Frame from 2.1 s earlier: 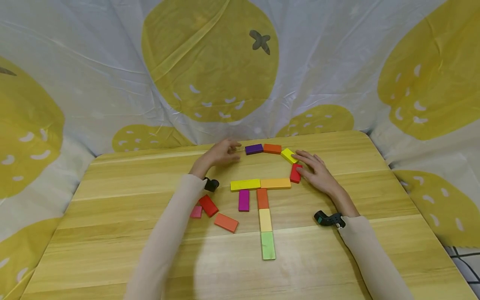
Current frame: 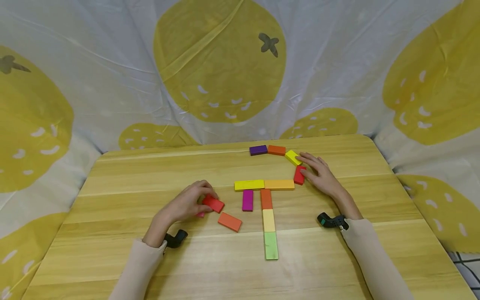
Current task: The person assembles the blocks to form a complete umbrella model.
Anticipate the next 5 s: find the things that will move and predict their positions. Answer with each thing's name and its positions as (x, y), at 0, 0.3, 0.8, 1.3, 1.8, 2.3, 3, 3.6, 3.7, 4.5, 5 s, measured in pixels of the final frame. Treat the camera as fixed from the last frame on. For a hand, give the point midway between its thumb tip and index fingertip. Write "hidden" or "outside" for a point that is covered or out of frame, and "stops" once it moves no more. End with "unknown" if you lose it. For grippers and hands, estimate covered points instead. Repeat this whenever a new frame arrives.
red rectangular block: (214, 203) (214, 203) (213, 197) (211, 198) (211, 198) (212, 194) (212, 195) (214, 189) (214, 188) (229, 164) (238, 159)
left hand: (210, 207) (211, 206) (211, 197) (211, 201) (210, 202) (210, 197) (210, 196) (208, 191) (208, 190) (223, 167) (232, 161)

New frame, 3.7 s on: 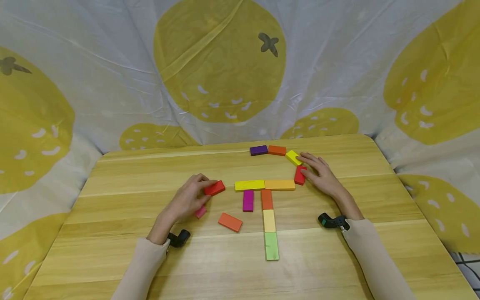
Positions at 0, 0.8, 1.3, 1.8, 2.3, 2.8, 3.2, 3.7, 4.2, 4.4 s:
red rectangular block: (215, 188) (229, 164) (239, 159) (241, 158) stops
left hand: (208, 190) (223, 167) (232, 161) (236, 161) stops

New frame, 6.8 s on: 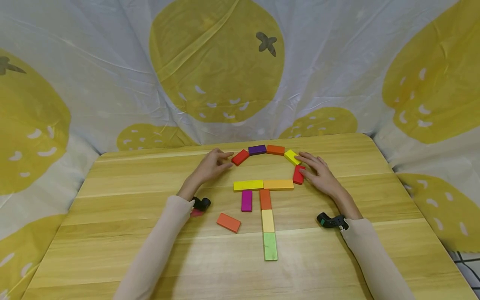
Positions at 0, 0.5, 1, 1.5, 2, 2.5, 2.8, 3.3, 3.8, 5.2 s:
bright green rectangular block: (173, 205) (173, 205) (173, 205) (173, 205) (176, 204) (179, 205) (181, 204) (181, 204) (182, 204) (198, 184)
small pink block: (197, 212) (188, 222) stops
left hand: (227, 160) (209, 170) (191, 185) (181, 200) (174, 208) (177, 208) (176, 207) (177, 207) (180, 206) (196, 187)

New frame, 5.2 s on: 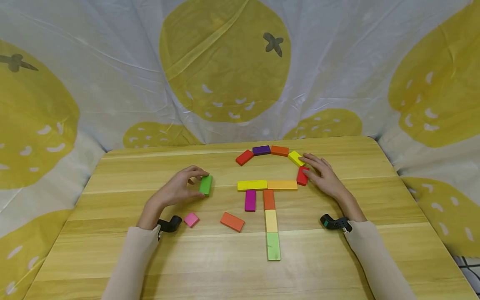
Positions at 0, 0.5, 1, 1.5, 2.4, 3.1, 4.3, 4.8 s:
bright green rectangular block: (205, 185) (224, 179) (233, 175) stops
left hand: (201, 186) (220, 179) (230, 176) (231, 174) (230, 174) (231, 169) (237, 157) (236, 158)

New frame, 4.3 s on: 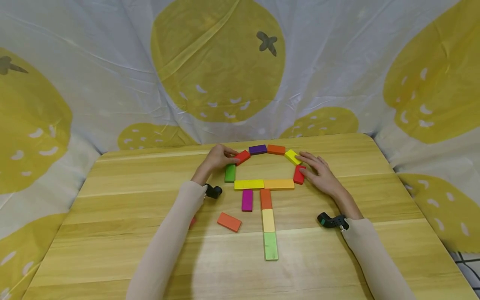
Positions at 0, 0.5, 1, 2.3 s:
left hand: (234, 157) (233, 158) (238, 154) (250, 150)

